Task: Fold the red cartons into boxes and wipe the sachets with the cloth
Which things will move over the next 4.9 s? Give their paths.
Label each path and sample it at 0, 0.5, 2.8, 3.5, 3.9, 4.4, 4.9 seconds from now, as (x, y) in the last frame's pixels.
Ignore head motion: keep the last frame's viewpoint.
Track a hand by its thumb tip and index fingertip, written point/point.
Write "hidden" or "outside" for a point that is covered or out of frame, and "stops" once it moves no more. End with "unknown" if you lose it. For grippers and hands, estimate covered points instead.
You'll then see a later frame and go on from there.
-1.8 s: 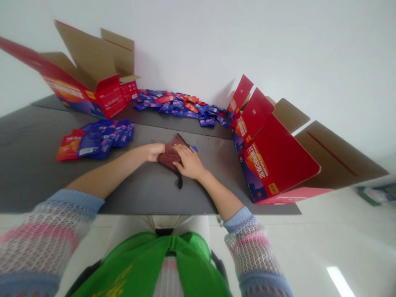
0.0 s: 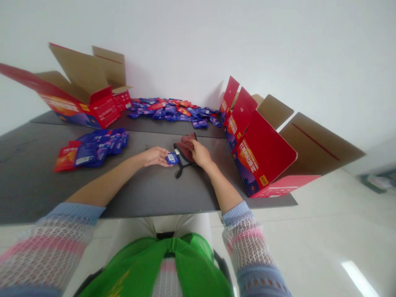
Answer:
brown cloth with black trim: (186, 149) (173, 160) (186, 155) (184, 156) (182, 153) stops
blue sachet: (171, 158) (191, 153) hidden hidden hidden hidden hidden
left hand: (170, 158)/(172, 156) (169, 158)/(172, 156) (95, 135)/(85, 134) (167, 130)/(168, 131) (180, 126)/(170, 112) (183, 120)/(177, 115) (179, 125)/(174, 122)
right hand: (191, 148)/(186, 143) (177, 168)/(171, 154) (184, 160)/(189, 151) (184, 159)/(187, 151) (182, 158)/(187, 148) stops

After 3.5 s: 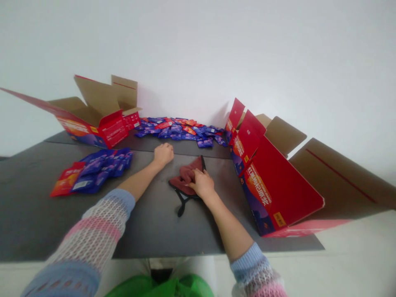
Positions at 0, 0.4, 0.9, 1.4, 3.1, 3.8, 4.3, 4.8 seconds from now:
brown cloth with black trim: (187, 177) (186, 174) (184, 173) (183, 173) (174, 175) (180, 177) (195, 167) (183, 170)
left hand: (172, 149)/(172, 149) (185, 145)/(175, 131) (188, 138)/(183, 133) (184, 143)/(179, 139) (159, 177)/(171, 172) (164, 175)/(175, 173) (162, 184)/(171, 174) (176, 192)/(175, 186)
right hand: (187, 182)/(191, 172) (185, 180)/(190, 169) (183, 178)/(188, 166) (183, 177)/(189, 166) (182, 176)/(173, 169) (188, 179)/(177, 180) (203, 163)/(196, 155) (187, 176)/(181, 172)

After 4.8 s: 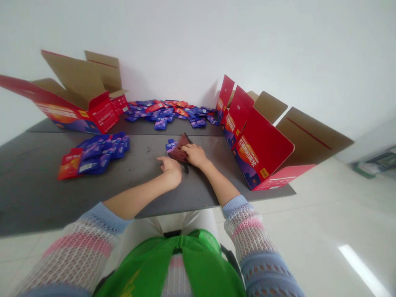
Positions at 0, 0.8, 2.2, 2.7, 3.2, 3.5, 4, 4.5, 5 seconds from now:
brown cloth with black trim: (181, 149) (178, 147) (183, 148) (185, 145) (190, 140) (173, 155) (173, 153) (194, 143) (192, 141)
blue sachet: (171, 146) (170, 145) (184, 162) (182, 159) (181, 158) (181, 157) (181, 156) (182, 155) (179, 149)
left hand: (177, 169)/(176, 164) (177, 159)/(176, 162) (183, 171)/(182, 172) (182, 171)/(181, 168) (183, 172)/(182, 172) (183, 171)/(182, 169) (184, 170)/(184, 167) (181, 165)/(182, 166) (183, 158)/(177, 150)
right hand: (186, 154)/(180, 151) (181, 156)/(175, 148) (192, 146)/(181, 143) (189, 149)/(184, 140) (199, 141)/(192, 134) (178, 156)/(171, 154) (181, 154)/(173, 153) (199, 145)/(194, 140) (200, 142)/(196, 131)

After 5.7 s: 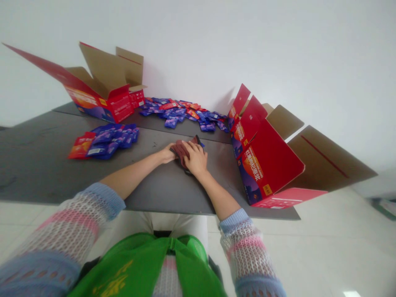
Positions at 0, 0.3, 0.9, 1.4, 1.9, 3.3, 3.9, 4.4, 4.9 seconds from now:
brown cloth with black trim: (185, 152) (196, 150) (189, 153) (206, 144) (195, 148) (184, 153) (202, 148) (182, 144) (178, 148)
blue sachet: (200, 146) (186, 156) (189, 156) (191, 155) (188, 160) (203, 152) (189, 157) (185, 146) (180, 134)
right hand: (186, 155)/(183, 141) (197, 150)/(194, 145) (187, 154)/(185, 146) (207, 143)/(208, 135) (194, 151)/(195, 144) (187, 152)/(185, 144) (207, 148)/(205, 138) (189, 153)/(179, 143) (186, 154)/(177, 142)

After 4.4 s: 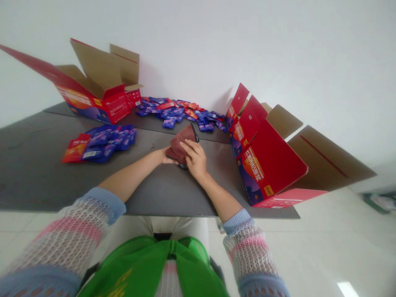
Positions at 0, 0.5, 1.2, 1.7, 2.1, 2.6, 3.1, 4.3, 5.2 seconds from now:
brown cloth with black trim: (182, 145) (177, 149) (191, 146) (183, 150) (185, 155) (190, 152) (177, 151) (185, 151) (180, 150)
blue sachet: (184, 147) (179, 134) (181, 158) (179, 165) (178, 166) (181, 166) hidden (174, 158) (179, 167)
right hand: (189, 154)/(179, 144) (186, 155)/(177, 143) (200, 152)/(192, 137) (190, 155)/(182, 143) (192, 155)/(183, 149) (193, 154)/(188, 145) (180, 154)/(176, 143) (193, 156)/(180, 149) (188, 156)/(175, 152)

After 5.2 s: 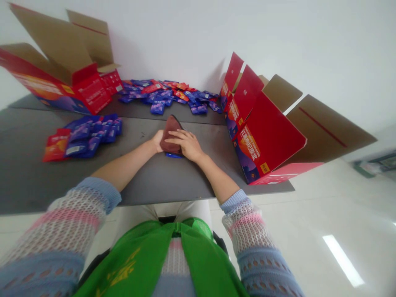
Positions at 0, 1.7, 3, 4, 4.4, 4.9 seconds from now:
brown cloth with black trim: (172, 136) (194, 132) (193, 131) (190, 130) (191, 131) (186, 129)
blue sachet: (174, 154) hidden (134, 131) stops
blue sachet: (199, 109) (199, 109) (199, 109) (194, 111) (179, 118) (175, 140)
left hand: (172, 128)/(181, 128) (119, 118)/(104, 105) (161, 100)/(158, 96) (191, 113)/(190, 109) (175, 115)/(171, 116) (169, 142)/(172, 135)
right hand: (182, 142)/(167, 139) (196, 137)/(189, 133) (195, 139)/(188, 134) (191, 137)/(185, 132) (195, 134)/(188, 132) (195, 134)/(188, 122)

